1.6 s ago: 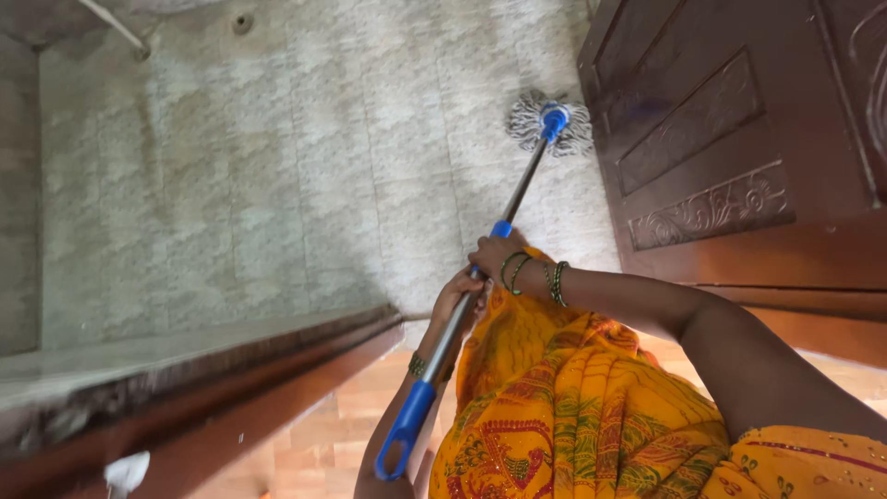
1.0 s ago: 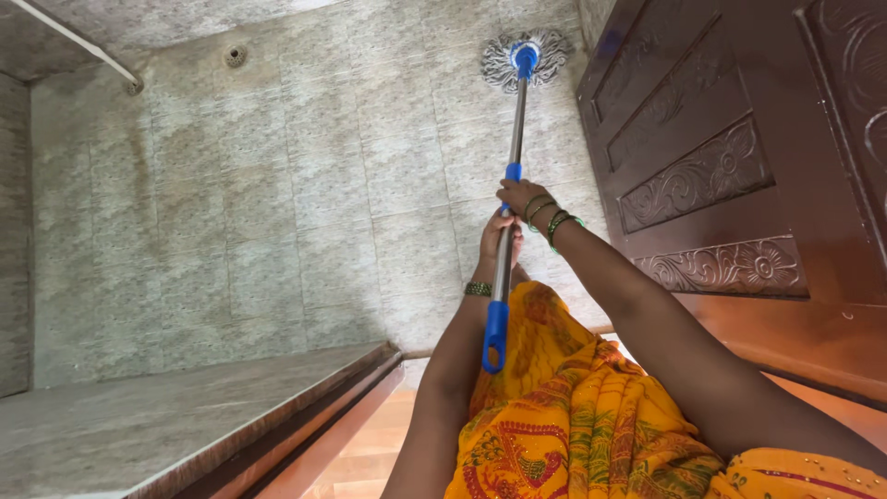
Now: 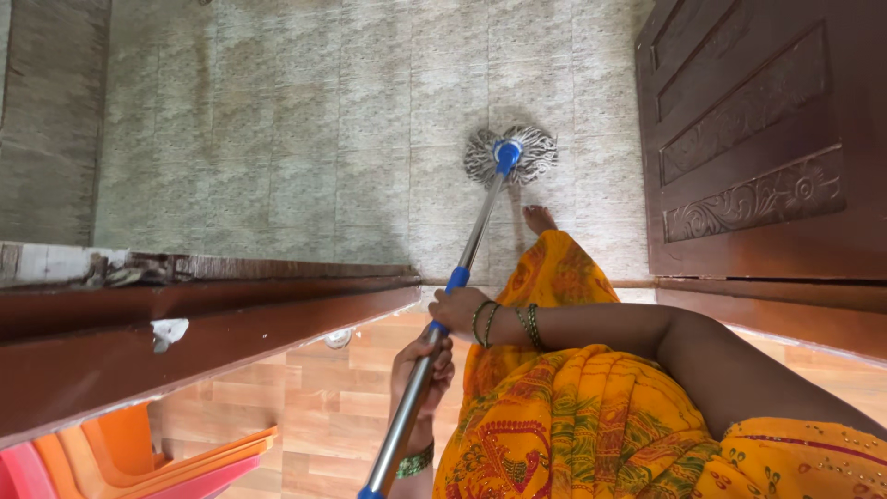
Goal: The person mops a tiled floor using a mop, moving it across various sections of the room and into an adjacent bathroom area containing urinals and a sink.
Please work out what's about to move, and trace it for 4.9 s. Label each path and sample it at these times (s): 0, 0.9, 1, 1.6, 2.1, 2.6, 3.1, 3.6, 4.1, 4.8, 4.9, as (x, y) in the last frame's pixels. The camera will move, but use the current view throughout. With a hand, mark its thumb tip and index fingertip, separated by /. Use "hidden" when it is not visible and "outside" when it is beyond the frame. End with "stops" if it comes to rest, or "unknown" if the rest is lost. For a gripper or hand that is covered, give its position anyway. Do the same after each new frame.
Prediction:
blue and steel string mop: (459, 279) (516, 101) (503, 125) (434, 333) (442, 254) (462, 103) (443, 201) (422, 346) (431, 276) (434, 157) (430, 175)
left hand: (430, 339)/(441, 334) (519, 141)/(517, 132) (500, 168)/(500, 157) (416, 406)/(425, 381) (433, 310)/(441, 306) (473, 135)/(472, 132) (443, 246)/(444, 232) (417, 413)/(425, 406) (436, 324)/(444, 320) (454, 186)/(455, 182) (447, 207)/(449, 203)
right hand: (446, 322)/(443, 314) (525, 147)/(503, 118) (509, 175)/(489, 142) (450, 401)/(421, 366) (445, 291)/(439, 286) (454, 113)/(464, 110) (459, 244)/(434, 218) (449, 409)/(411, 367) (449, 319)/(426, 295) (443, 183)/(432, 174) (443, 206)/(426, 194)

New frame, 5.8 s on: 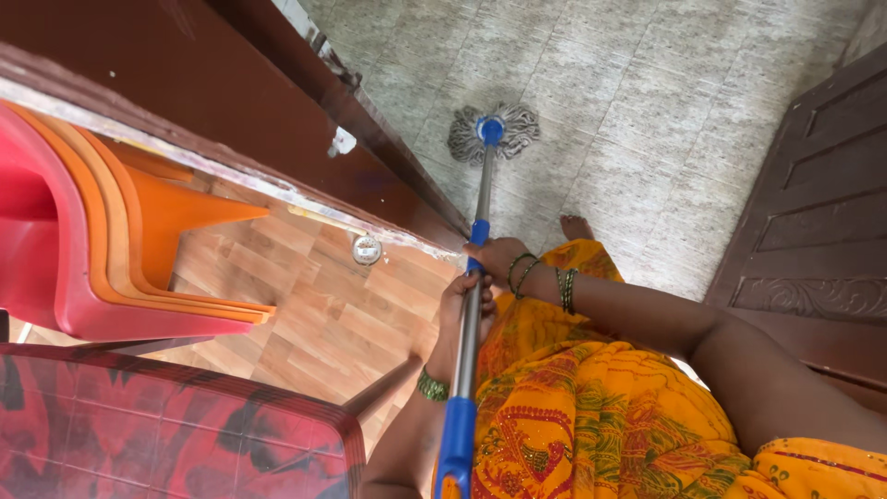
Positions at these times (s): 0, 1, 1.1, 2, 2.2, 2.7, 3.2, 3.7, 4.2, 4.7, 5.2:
blue and steel string mop: (480, 233) (495, 125) (484, 156) (486, 222) (504, 129) (567, 44) (529, 174) (510, 240) (588, 143) (658, 78) (487, 215)
left hand: (474, 274)/(479, 274) (500, 157)/(506, 160) (484, 191)/(492, 195) (470, 270)/(476, 273) (495, 169)/(502, 174) (561, 84)/(560, 91) (493, 216)/(497, 217) (454, 275)/(464, 288) (542, 179)/(549, 185) (622, 109)/(625, 111) (444, 257)/(457, 247)
right hand: (476, 265)/(472, 252) (507, 158)/(488, 139) (495, 192)/(477, 174) (479, 256)/(475, 248) (501, 161)/(497, 156) (569, 83)/(559, 63) (506, 209)/(505, 201) (477, 274)/(477, 269) (557, 182)/(558, 172) (629, 104)/(628, 96) (469, 270)/(454, 240)

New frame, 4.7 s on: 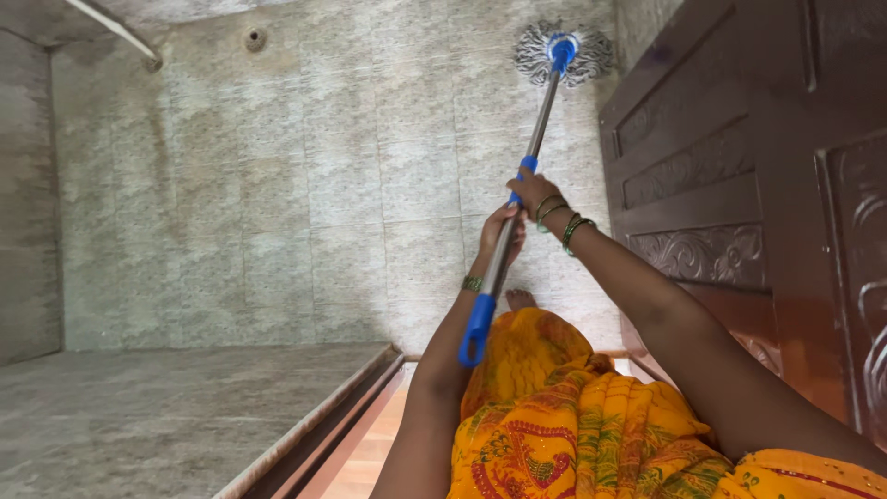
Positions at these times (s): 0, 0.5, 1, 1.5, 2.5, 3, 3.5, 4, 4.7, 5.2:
blue and steel string mop: (528, 166) (450, 365) (437, 405) (441, 230) (458, 376) (454, 379) (427, 289) (424, 158) (445, 273) (476, 315)
left hand: (514, 208)/(517, 206) (435, 445)/(440, 416) (431, 496)/(445, 491) (450, 259)/(458, 261) (462, 440)/(471, 439) (465, 447)/(467, 439) (441, 334)/(434, 329) (451, 194)/(443, 183) (454, 332)/(453, 307) (480, 375)/(479, 358)
right hand: (517, 195)/(512, 187) (462, 423)/(432, 397) (466, 462)/(430, 439) (458, 262)/(435, 250) (496, 427)/(448, 391) (478, 421)/(449, 403) (435, 322)/(422, 308) (436, 188)/(423, 178) (462, 317)/(441, 295) (491, 356)/(469, 337)

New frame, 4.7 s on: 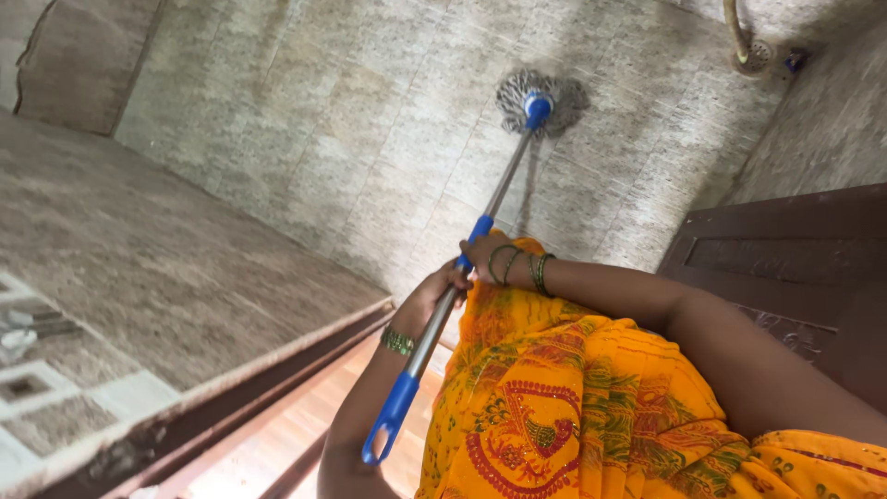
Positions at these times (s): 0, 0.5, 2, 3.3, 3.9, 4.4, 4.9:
blue and steel string mop: (482, 227) (496, 275) (486, 121) (439, 193) (455, 91) (481, 165) (485, 248)
left hand: (465, 283)/(474, 262) (475, 328)/(479, 315) (491, 162)/(492, 154) (442, 234)/(448, 238) (465, 125)/(467, 118) (476, 212)/(480, 200) (470, 310)/(478, 293)
right hand: (477, 276)/(467, 247) (491, 319)/(478, 294) (476, 156)/(486, 146) (435, 231)/(426, 232) (458, 120)/(452, 115) (468, 199)/(469, 184) (462, 283)/(484, 259)

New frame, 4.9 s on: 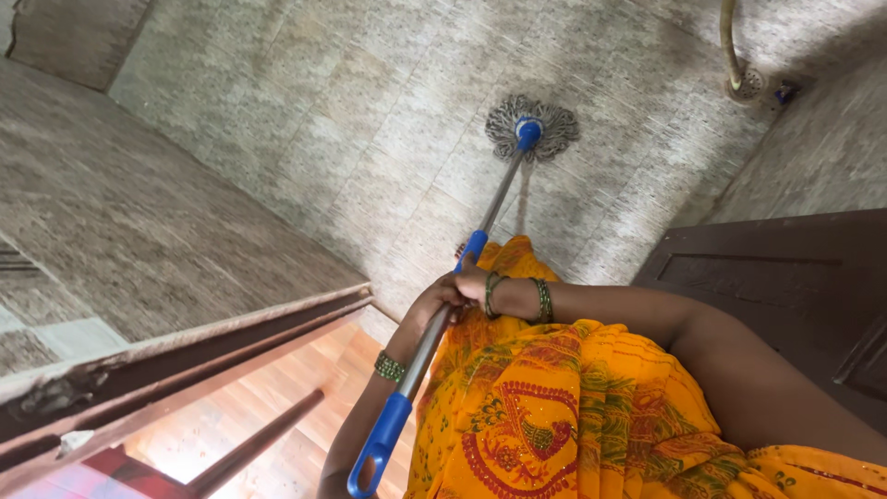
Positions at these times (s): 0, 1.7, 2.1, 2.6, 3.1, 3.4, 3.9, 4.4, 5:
blue and steel string mop: (475, 245) (512, 225) (582, 179) (533, 296) (506, 357) (477, 299) (487, 191) (471, 276) (503, 435)
left hand: (452, 304)/(461, 289) (508, 284)/(510, 258) (595, 223)/(594, 211) (556, 353)/(562, 347) (551, 427)/(554, 426) (504, 343)/(507, 336) (513, 211)/(512, 209) (494, 314)/(496, 311) outside/(527, 475)
right hand: (448, 277)/(472, 257) (507, 273)/(504, 244) (577, 215)/(580, 197) (535, 347)/(545, 348) (515, 413)/(516, 378) (487, 344)/(490, 298) (490, 217)/(489, 206) (477, 320)/(474, 280) outside/(505, 436)

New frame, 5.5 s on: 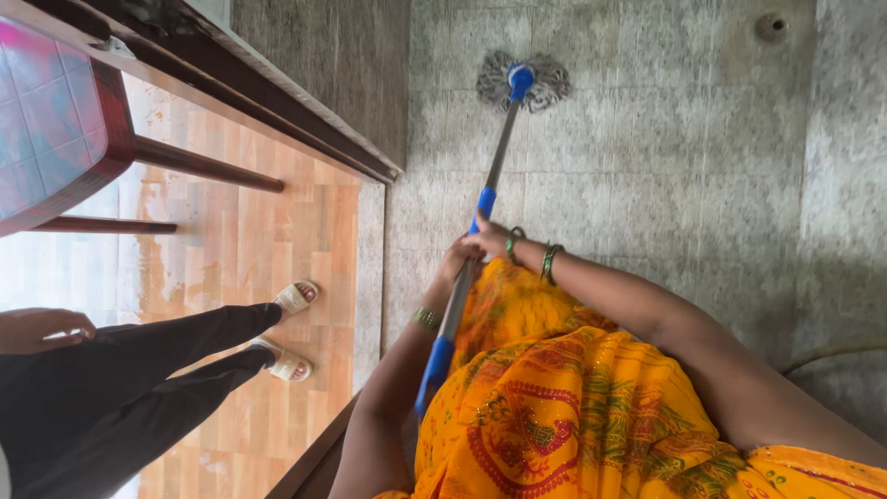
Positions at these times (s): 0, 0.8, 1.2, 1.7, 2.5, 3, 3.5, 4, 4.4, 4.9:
blue and steel string mop: (486, 202) (458, 227) (407, 300) (425, 246) (458, 197) (436, 248) (486, 165) outside outside (630, 24)
left hand: (476, 249)/(481, 235) (451, 268)/(452, 271) (387, 354)/(389, 348) (416, 293)/(419, 284) (458, 232)/(461, 230) (424, 308)/(429, 281) (443, 221)/(463, 195) (570, 41)/(570, 43) (591, 15)/(609, 9) (564, 25)/(576, 25)
right hand: (465, 240)/(483, 205) (441, 259)/(460, 232) (379, 341)/(384, 344) (408, 282)/(427, 257) (447, 226)/(453, 205) (423, 292)/(429, 279) (466, 222)/(463, 185) outside/(581, 26) outside/(619, 0) (574, 28)/(592, 27)

